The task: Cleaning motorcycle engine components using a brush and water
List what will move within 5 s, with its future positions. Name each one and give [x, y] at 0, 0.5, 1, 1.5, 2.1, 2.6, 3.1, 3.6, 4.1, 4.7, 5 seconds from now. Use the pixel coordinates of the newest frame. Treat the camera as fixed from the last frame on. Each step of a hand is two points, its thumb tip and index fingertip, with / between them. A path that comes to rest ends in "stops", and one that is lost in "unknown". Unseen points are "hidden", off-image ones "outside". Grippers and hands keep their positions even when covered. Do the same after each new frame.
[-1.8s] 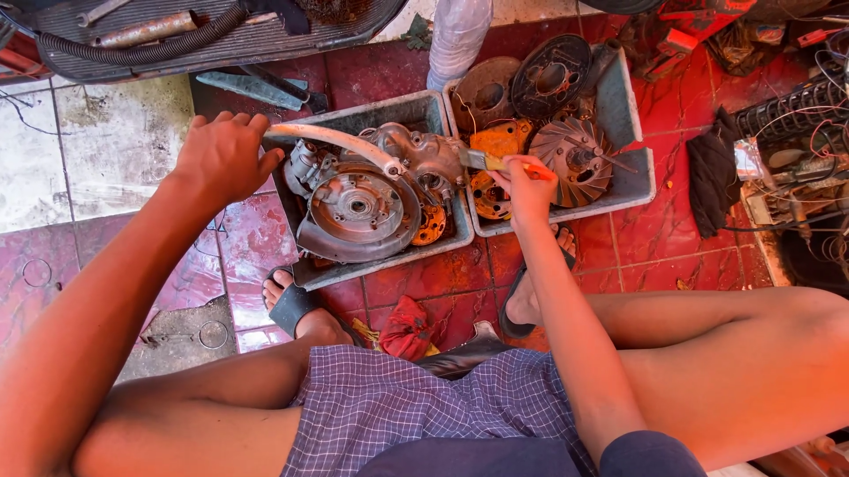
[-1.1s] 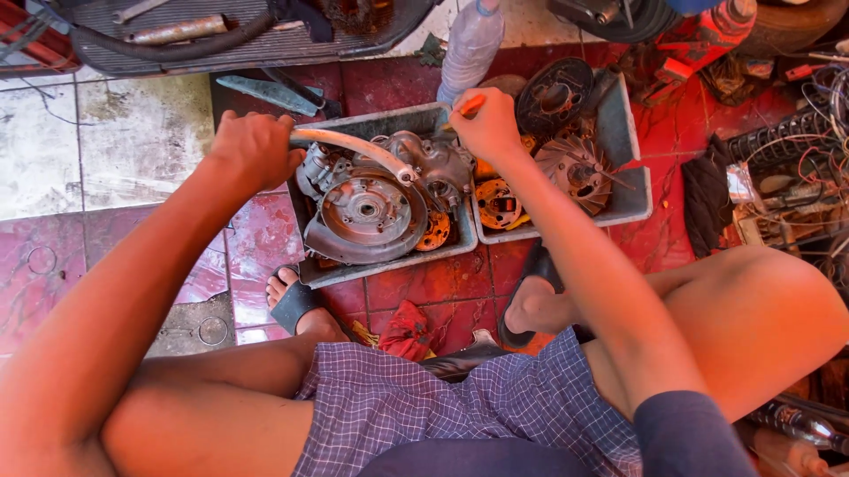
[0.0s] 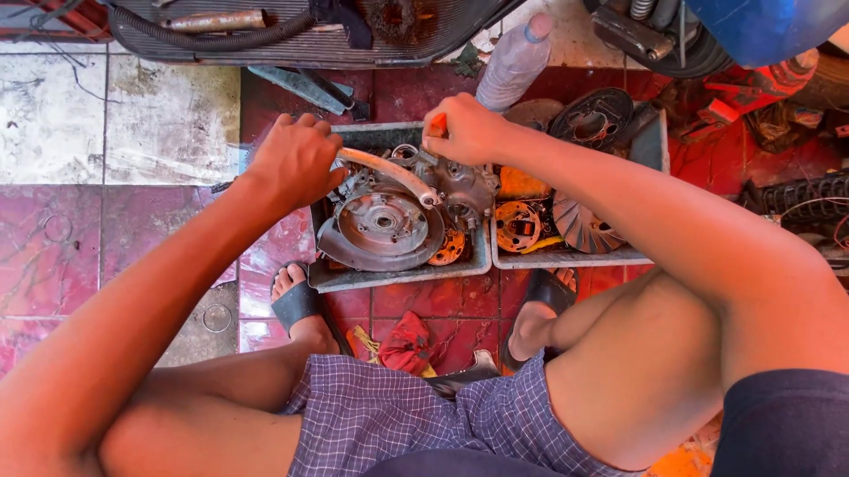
orange-handled paintbrush: [435, 133] [454, 139] [468, 170] [472, 158] [486, 157] [467, 137] [471, 136] [473, 139] [468, 152] [475, 185] [476, 185]
right hand: [426, 144]/[425, 148] [448, 149]/[451, 154] [458, 174]/[453, 176] [458, 175]/[457, 170] [482, 152]/[472, 153] [461, 138]/[463, 148] [461, 141]/[463, 150] [465, 146]/[464, 155] [463, 165]/[467, 170] [475, 188]/[483, 195] [478, 185]/[470, 185]

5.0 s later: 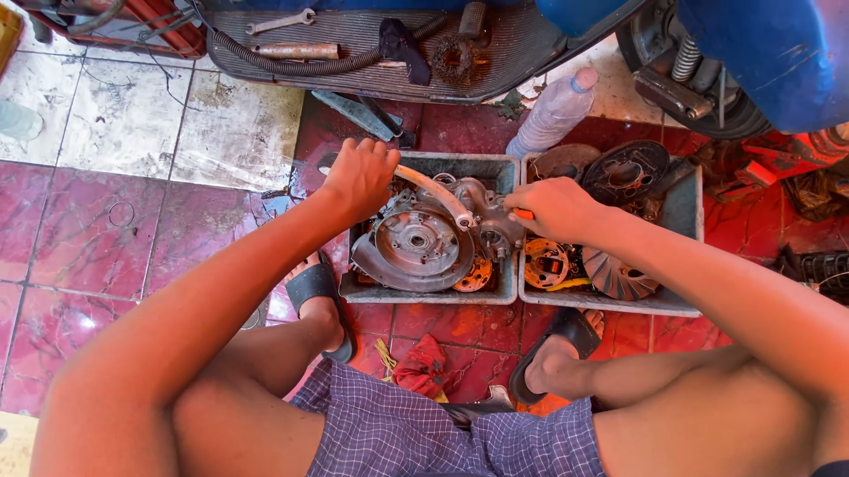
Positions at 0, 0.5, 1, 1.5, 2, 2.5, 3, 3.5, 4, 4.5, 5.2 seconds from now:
orange-handled paintbrush: [515, 213] [506, 216] [519, 198] [529, 184] [505, 167] [484, 163] [461, 163] [460, 156] [458, 159] [458, 164] [463, 156]
right hand: [516, 214]/[509, 213] [508, 215]/[502, 215] [516, 203]/[512, 205] [529, 180]/[525, 185] [495, 178]/[485, 176] [474, 178]/[464, 173] [452, 173]/[451, 174] [453, 160]/[451, 167] [450, 159]/[446, 164] [451, 165]/[446, 168] [455, 162]/[455, 166]

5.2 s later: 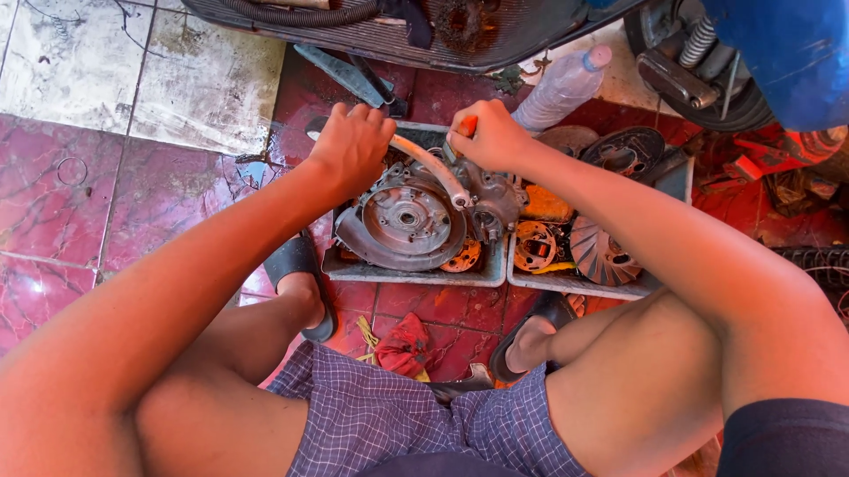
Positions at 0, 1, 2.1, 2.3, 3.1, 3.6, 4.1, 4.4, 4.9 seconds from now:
orange-handled paintbrush: [463, 131] [459, 132] [470, 195] [472, 206] [509, 185] [492, 143] stops
right hand: [455, 137]/[454, 141] [458, 134]/[463, 144] [477, 191]/[472, 186] [480, 194]/[470, 189] [501, 198]/[496, 202] [485, 148]/[481, 148] [490, 142]/[489, 141] [490, 140]/[484, 141] [482, 145]/[481, 148]

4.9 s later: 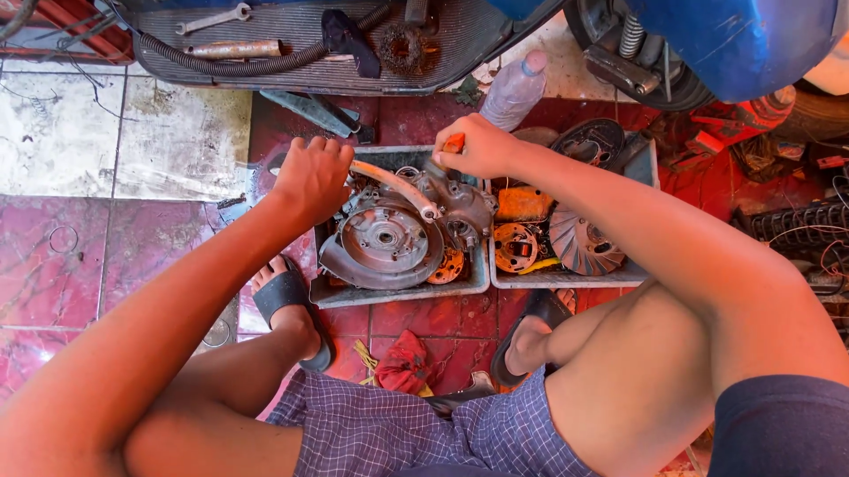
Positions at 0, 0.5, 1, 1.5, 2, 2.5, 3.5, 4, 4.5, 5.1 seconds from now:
orange-handled paintbrush: [447, 151] [447, 155] [461, 162] [479, 164] [469, 158] [466, 154] [469, 167] [470, 193] [473, 191] [494, 190]
right hand: [438, 158]/[437, 161] [437, 161]/[439, 168] [453, 171]/[449, 173] [474, 169]/[469, 167] [464, 164]/[462, 170] [459, 160]/[464, 169] [461, 178]/[456, 183] [462, 200]/[464, 208] [464, 200]/[461, 200] [483, 197]/[474, 200]

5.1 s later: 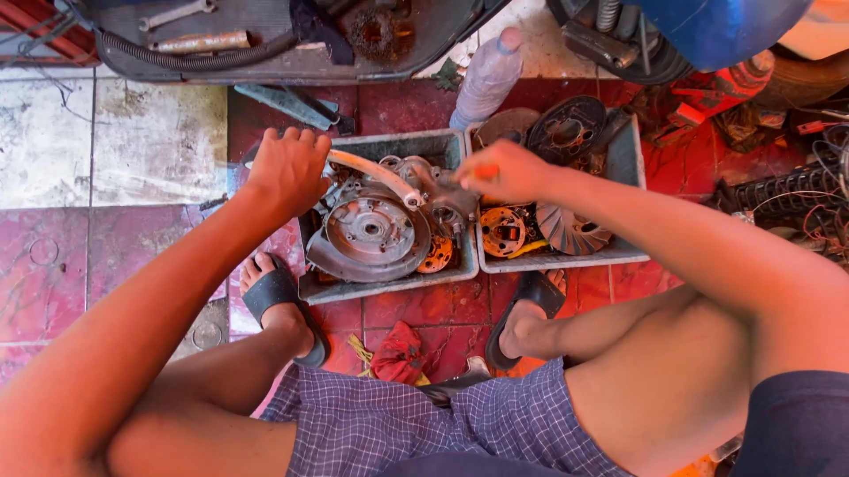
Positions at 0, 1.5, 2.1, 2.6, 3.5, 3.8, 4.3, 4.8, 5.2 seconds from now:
orange-handled paintbrush: [475, 174] [446, 224] [437, 233] [432, 235] [455, 210] [480, 212] [493, 224] [493, 234] [487, 243]
right hand: [464, 181]/[455, 185] [433, 214]/[435, 221] [429, 231]/[431, 221] [423, 236]/[424, 225] [455, 213]/[447, 203] [480, 210]/[469, 201] [498, 221]/[487, 220] [499, 230]/[485, 231] [487, 243]/[476, 240]

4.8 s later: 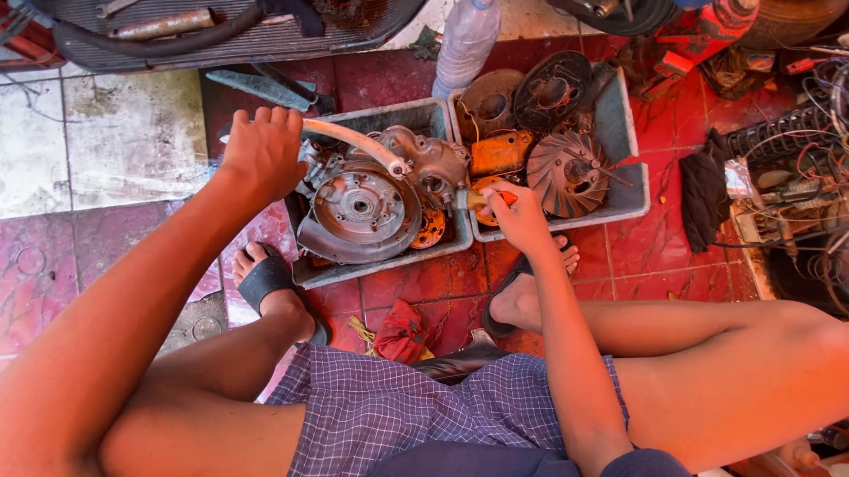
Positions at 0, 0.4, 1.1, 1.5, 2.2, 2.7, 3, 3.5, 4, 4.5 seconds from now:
orange-handled paintbrush: [484, 199] [478, 208] [453, 208] [451, 208] [442, 212] [439, 215] [438, 216] [435, 220] [459, 209] [456, 208]
right hand: [489, 194]/[475, 196] [478, 208]/[467, 207] [452, 212]/[447, 205] [447, 219]/[447, 212] [438, 224]/[440, 214] [437, 229]/[438, 216] [435, 226]/[434, 218] [430, 228]/[432, 220] [461, 208]/[454, 209] [459, 207]/[451, 209]

